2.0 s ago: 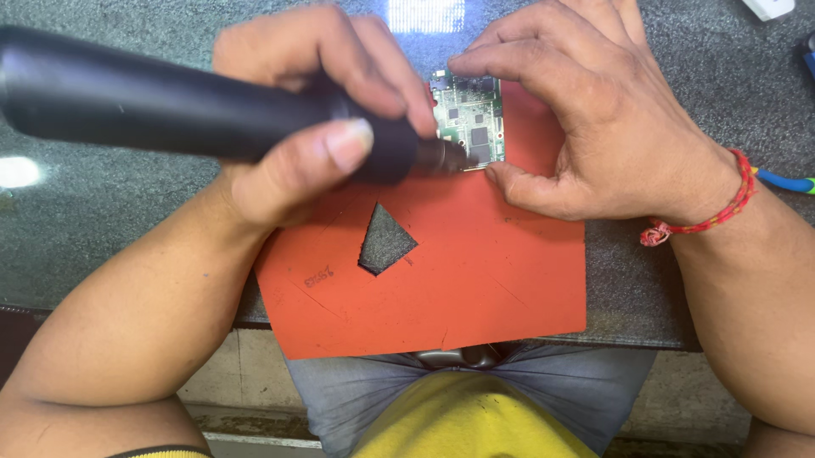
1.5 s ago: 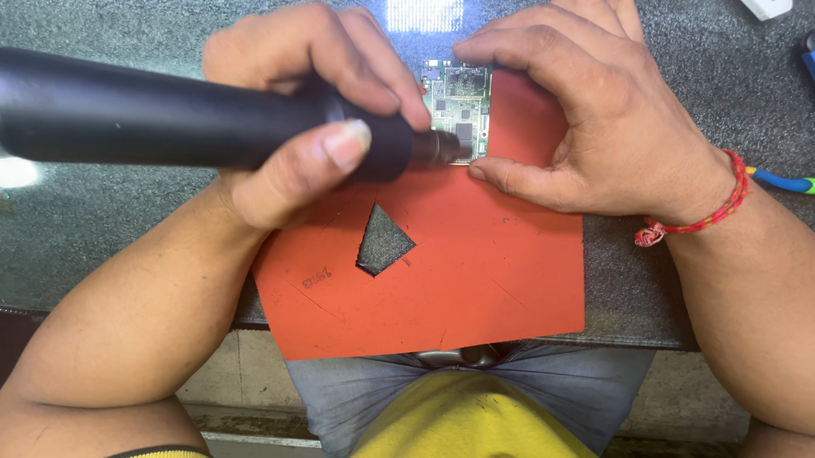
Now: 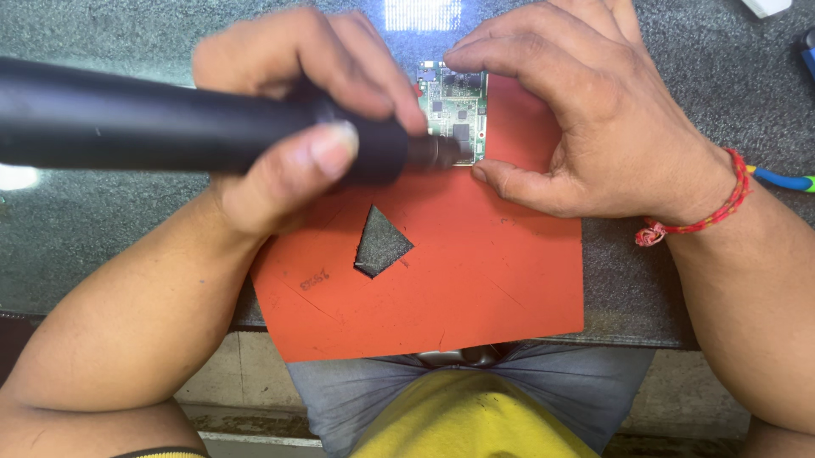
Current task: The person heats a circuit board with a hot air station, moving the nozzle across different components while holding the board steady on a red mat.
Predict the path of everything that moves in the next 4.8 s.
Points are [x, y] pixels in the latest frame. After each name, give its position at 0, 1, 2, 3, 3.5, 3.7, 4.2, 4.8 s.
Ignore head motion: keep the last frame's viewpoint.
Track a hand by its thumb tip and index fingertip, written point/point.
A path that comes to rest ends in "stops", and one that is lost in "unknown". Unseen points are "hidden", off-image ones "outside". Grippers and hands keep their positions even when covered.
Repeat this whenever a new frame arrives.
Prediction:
black hot air gun handpiece: [204, 129] [189, 112] [183, 125] [205, 385] [240, 366] [237, 365] [249, 348] [244, 386]
small green circuit board: [453, 113] [453, 115] [457, 134] [469, 198] [475, 198] [470, 209] [494, 229] [494, 229]
left hand: [338, 150]/[357, 123] [302, 118]/[339, 92] [310, 130]/[334, 101] [251, 356]/[279, 277] [276, 348]/[302, 277] [271, 340]/[294, 278] [287, 317]/[311, 271] [289, 350]/[315, 279]
right hand: [484, 169]/[462, 66] [483, 167]/[459, 67] [465, 194]/[457, 65] [486, 242]/[453, 175] [492, 252]/[462, 186] [491, 255]/[458, 193] [523, 200]/[525, 190] [464, 271]/[469, 262]

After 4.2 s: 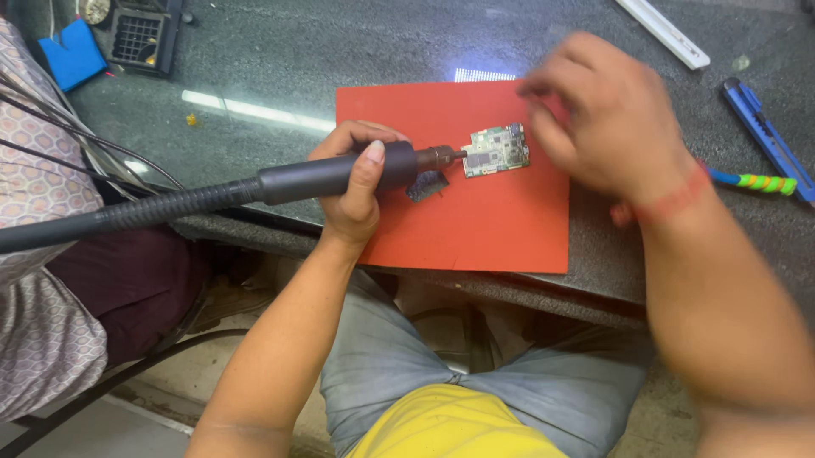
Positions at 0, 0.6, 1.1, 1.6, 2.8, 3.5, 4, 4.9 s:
black hot air gun handpiece: [346, 174] [346, 178] [399, 229] [384, 212] [361, 213] [414, 241] [421, 252] [430, 243]
small green circuit board: [497, 150] [497, 150] [497, 150] [497, 150] [497, 150] [497, 150] [559, 215] [560, 216]
red silicone mat: [452, 177] [452, 177] [452, 177] [452, 177] [448, 200] [493, 227] [509, 216] [509, 216]
left hand: [377, 149]/[390, 144] [376, 161]/[391, 150] [383, 234]/[401, 209] [397, 205]/[408, 189] [391, 197]/[406, 183] [455, 230]/[466, 215] [467, 239]/[467, 216] [480, 236]/[476, 211]
right hand: [527, 120]/[529, 114] [485, 268]/[492, 266] [491, 230]/[497, 230] [511, 231]/[513, 229] [548, 243]/[574, 229] [571, 299]/[609, 292] [560, 242]/[596, 187] [560, 244]/[594, 193]

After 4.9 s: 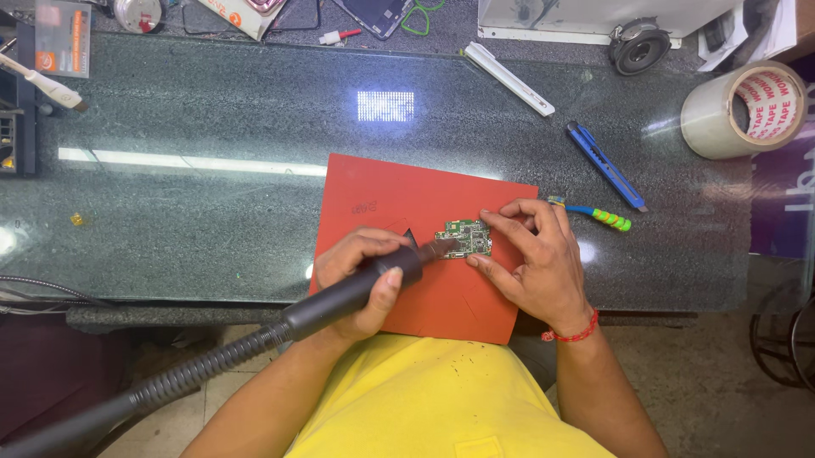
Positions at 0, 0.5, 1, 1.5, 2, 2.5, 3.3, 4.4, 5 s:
black hot air gun handpiece: [359, 289] [346, 288] [349, 292] [355, 292] [351, 288] [355, 292] [355, 289] [366, 307] [363, 297]
left hand: [400, 275]/[394, 252] [390, 270]/[385, 251] [386, 269]/[381, 254] [397, 274]/[389, 256] [392, 267]/[384, 251] [399, 273]/[390, 254] [391, 271]/[386, 251] [409, 289]/[400, 261] [406, 281]/[393, 257]

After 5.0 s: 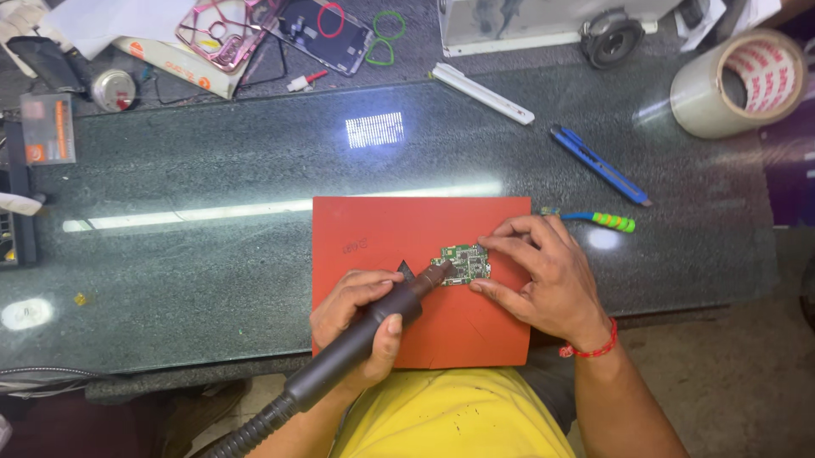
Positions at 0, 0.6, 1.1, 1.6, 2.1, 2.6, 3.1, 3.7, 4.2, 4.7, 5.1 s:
black hot air gun handpiece: [359, 341] [358, 338] [376, 339] [378, 343] [365, 351] [362, 359] [361, 359] [358, 342] [360, 342] [361, 333] [358, 329]
left hand: [401, 319]/[387, 293] [402, 319]/[390, 290] [427, 321]/[406, 284] [434, 329]/[411, 287] [410, 328]/[394, 301] [405, 328]/[390, 302] [404, 326]/[389, 299] [400, 322]/[385, 296] [407, 320]/[391, 292] [399, 311]/[386, 285] [394, 307]/[383, 284]
right hand: [475, 288]/[484, 243] [474, 289]/[481, 242] [472, 291]/[480, 243] [473, 292]/[479, 245] [473, 289]/[484, 246] [473, 289]/[480, 242] [473, 289]/[480, 242] [475, 287]/[481, 241] [476, 286]/[481, 240] [473, 280]/[478, 227] [452, 279]/[462, 225]

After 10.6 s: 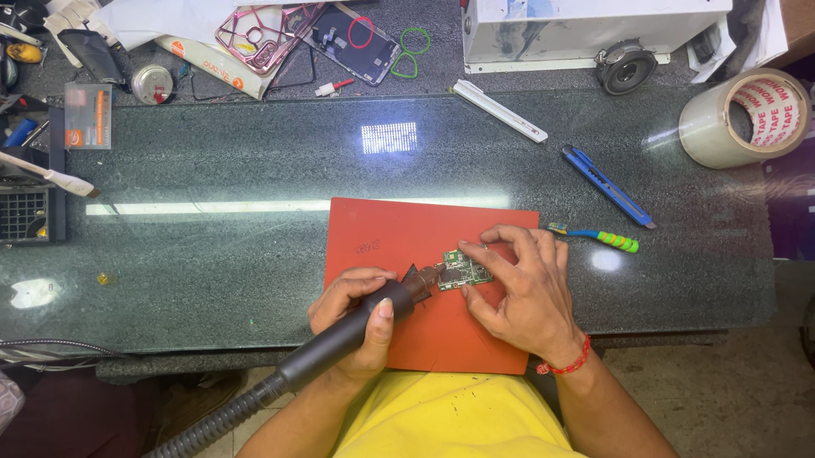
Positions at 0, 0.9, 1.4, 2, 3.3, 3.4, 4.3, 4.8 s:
black hot air gun handpiece: [350, 331] [356, 335] [362, 328] [357, 316] [370, 310] [368, 309] [347, 324] [337, 327]
small green circuit board: [463, 268] [461, 265] [460, 267] [457, 269] [454, 264] [453, 263] [443, 263] [443, 263]
left hand: [391, 305]/[380, 289] [396, 312]/[386, 293] [401, 308]/[389, 287] [395, 296]/[387, 279] [400, 294]/[394, 275] [401, 293]/[393, 274] [385, 301]/[379, 281] [370, 302]/[369, 282]
right hand: [467, 293]/[465, 248] [467, 288]/[465, 244] [467, 287]/[465, 245] [469, 285]/[465, 244] [473, 279]/[466, 237] [474, 277]/[465, 237] [469, 281]/[478, 241] [504, 276]/[522, 251]

